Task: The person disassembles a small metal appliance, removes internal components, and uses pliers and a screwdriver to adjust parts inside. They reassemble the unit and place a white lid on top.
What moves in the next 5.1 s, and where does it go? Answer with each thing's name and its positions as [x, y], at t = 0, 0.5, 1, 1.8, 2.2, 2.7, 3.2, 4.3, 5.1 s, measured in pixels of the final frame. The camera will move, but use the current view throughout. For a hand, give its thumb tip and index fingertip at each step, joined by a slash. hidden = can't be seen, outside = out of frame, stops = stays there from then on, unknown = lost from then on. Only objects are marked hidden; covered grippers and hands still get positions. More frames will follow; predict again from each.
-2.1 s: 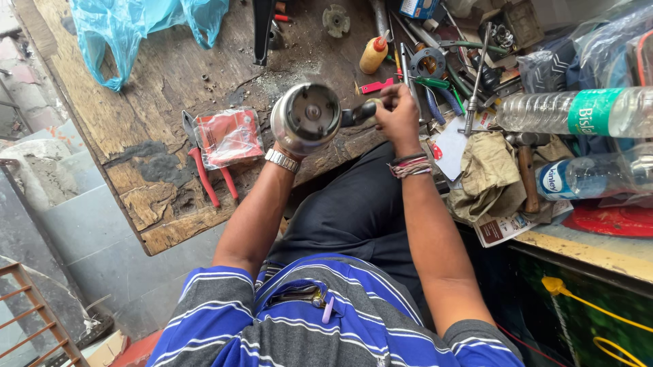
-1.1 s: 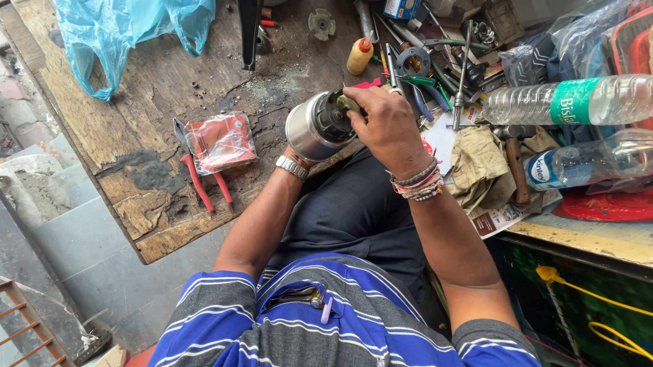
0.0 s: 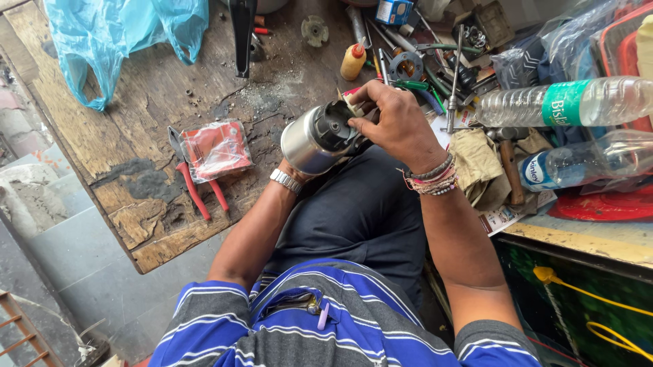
round off-white plastic coupler: [353, 105] [345, 119] [351, 115] [339, 111] [339, 113] [341, 119] [338, 120] [338, 123] [344, 127]
left hand: [323, 120]/[339, 110] [337, 136]/[342, 116] [313, 120]/[329, 115] [304, 114]/[319, 109] [321, 130]/[329, 115] [315, 123]/[323, 114] [320, 130]/[327, 116] [307, 112]/[322, 109] [306, 126]/[317, 119]
right hand: [348, 122]/[354, 102] [343, 135]/[342, 113] [349, 114]/[352, 111] [358, 119]/[338, 115] [369, 111]/[358, 76] [364, 115]/[358, 78] [337, 127]/[341, 113] [338, 139]/[335, 113] [346, 147]/[336, 110]

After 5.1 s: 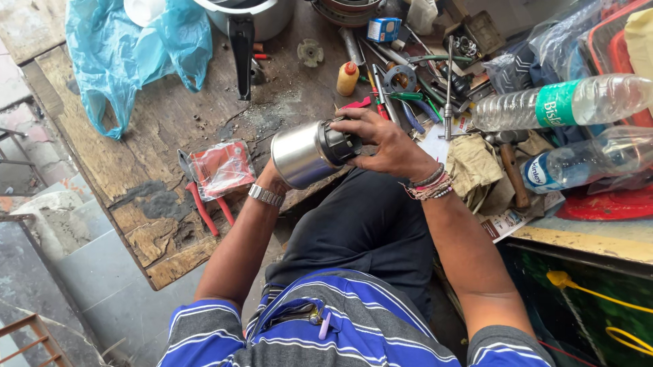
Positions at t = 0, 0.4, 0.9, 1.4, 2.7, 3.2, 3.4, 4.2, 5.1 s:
left hand: [308, 141]/[319, 134] [306, 141]/[316, 129] [313, 150]/[317, 134] [311, 153]/[318, 141] [299, 141]/[306, 135] [303, 157]/[306, 141] [299, 150]/[306, 143] [315, 154]/[310, 131] [297, 140]/[315, 133]
right hand: [345, 160]/[333, 125] [344, 163]/[344, 103] [347, 165]/[336, 119] [346, 160]/[352, 103] [353, 170]/[345, 118] [340, 171]/[334, 138] [346, 129]/[352, 114] [339, 147]/[352, 101] [368, 134]/[371, 107]

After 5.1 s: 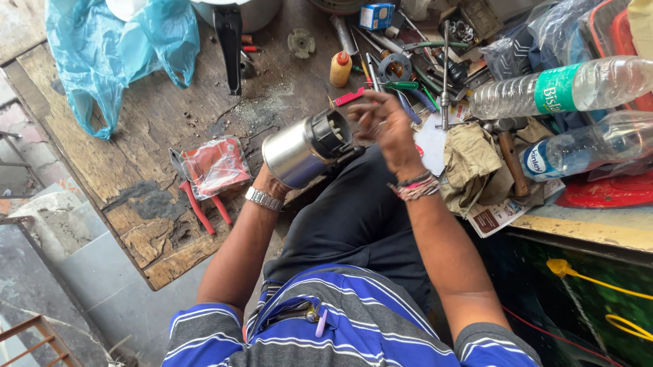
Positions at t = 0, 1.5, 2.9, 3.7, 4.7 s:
steel mixer jar with black base and handle: [305, 147] [290, 149] [292, 143] [291, 133] [295, 133]
round off-white plastic coupler: [336, 129] [310, 131] [311, 128] [314, 120] [326, 121]
blue-handled long-nose pliers: [404, 94] [412, 84] [460, 85] [388, 103] [377, 101]
left hand: [292, 132]/[310, 124] [280, 129]/[299, 122] [281, 121]/[303, 115] [287, 112]/[303, 107] [339, 142]/[335, 125]
right hand: [364, 124]/[366, 96] [417, 92]/[429, 93] [462, 132]/[461, 119] [415, 103]/[421, 101] [405, 98]/[415, 101]

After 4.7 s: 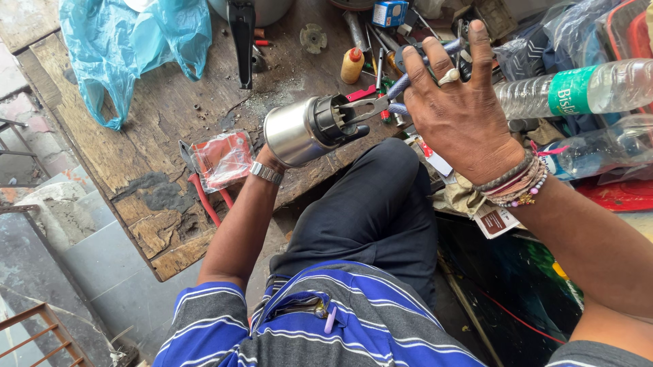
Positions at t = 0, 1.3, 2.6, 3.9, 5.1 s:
blue-handled long-nose pliers: [392, 99] [397, 103] [397, 106] [405, 120] [401, 118]
left hand: [350, 139]/[346, 122] [309, 133]/[314, 112] [324, 131]/[328, 105] [311, 134]/[313, 100] [322, 147]/[322, 109]
right hand: [419, 96]/[429, 100] [439, 119]/[427, 107] [436, 114]/[440, 105] [456, 142]/[432, 122] [431, 128]/[438, 123]

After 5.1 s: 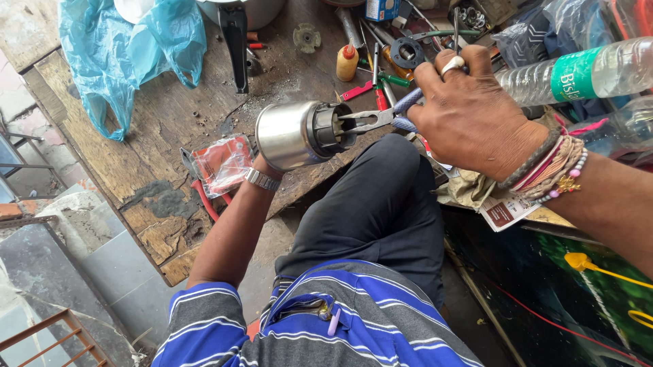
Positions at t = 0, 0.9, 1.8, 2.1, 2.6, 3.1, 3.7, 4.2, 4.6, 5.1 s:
steel mixer jar with black base and handle: [298, 134] [293, 128] [294, 132] [296, 136] [279, 139] [295, 140] [311, 134] [318, 132] [313, 137] [309, 138]
round off-white plastic coupler: [338, 126] [332, 123] [337, 128] [337, 129] [309, 115] [323, 116] hidden hidden hidden hidden
blue-handled long-nose pliers: [395, 115] [406, 115] [398, 120] [397, 119] [460, 105] [418, 51] stops
left hand: [322, 146]/[320, 108] [315, 143]/[307, 102] [304, 134]/[307, 105] [303, 134]/[310, 113] [266, 123]/[281, 116] [284, 122]/[300, 114] [314, 144]/[313, 117] [322, 140]/[322, 118] [316, 138]/[315, 119] [308, 140]/[307, 120]
right hand: [429, 123]/[435, 117] [451, 137]/[438, 119] [436, 137]/[441, 129] [435, 122]/[443, 115] [448, 132]/[464, 132] [405, 92]/[413, 62] [351, 148]/[349, 118] [355, 164]/[353, 104] [353, 161]/[349, 111] [349, 143]/[351, 101]

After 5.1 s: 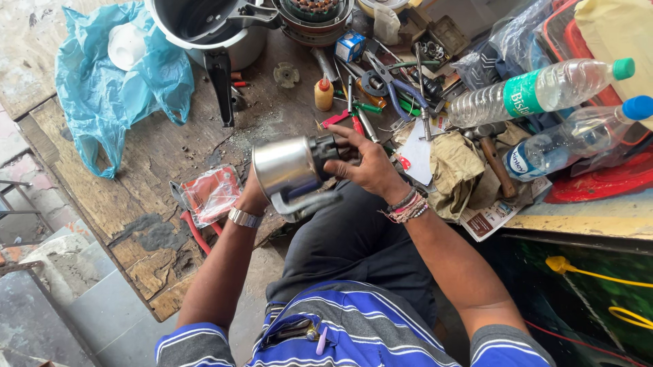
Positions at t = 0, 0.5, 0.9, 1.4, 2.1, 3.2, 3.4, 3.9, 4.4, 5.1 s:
steel mixer jar with black base and handle: [295, 166] [303, 187] [312, 190] [309, 192] [306, 173] [308, 164] stops
round off-white plastic coupler: hidden hidden hidden hidden [314, 159] [319, 150] [319, 151] [350, 143] [347, 143] hidden
left hand: [294, 168]/[292, 150] [304, 170]/[316, 165] [325, 195]/[329, 183] [324, 201]/[326, 188] [320, 169]/[319, 145] [321, 153]/[324, 135] [325, 158]/[324, 140] [301, 137]/[310, 128] [302, 142]/[313, 133] [309, 143]/[322, 135]
right hand: [331, 169]/[331, 130] [339, 177]/[336, 162] [344, 179]/[343, 167] [344, 181]/[352, 169] [324, 178]/[319, 139] [317, 168]/[313, 136] [319, 161]/[315, 141] [355, 135]/[357, 131] [359, 141]/[359, 136] [324, 150]/[315, 131]

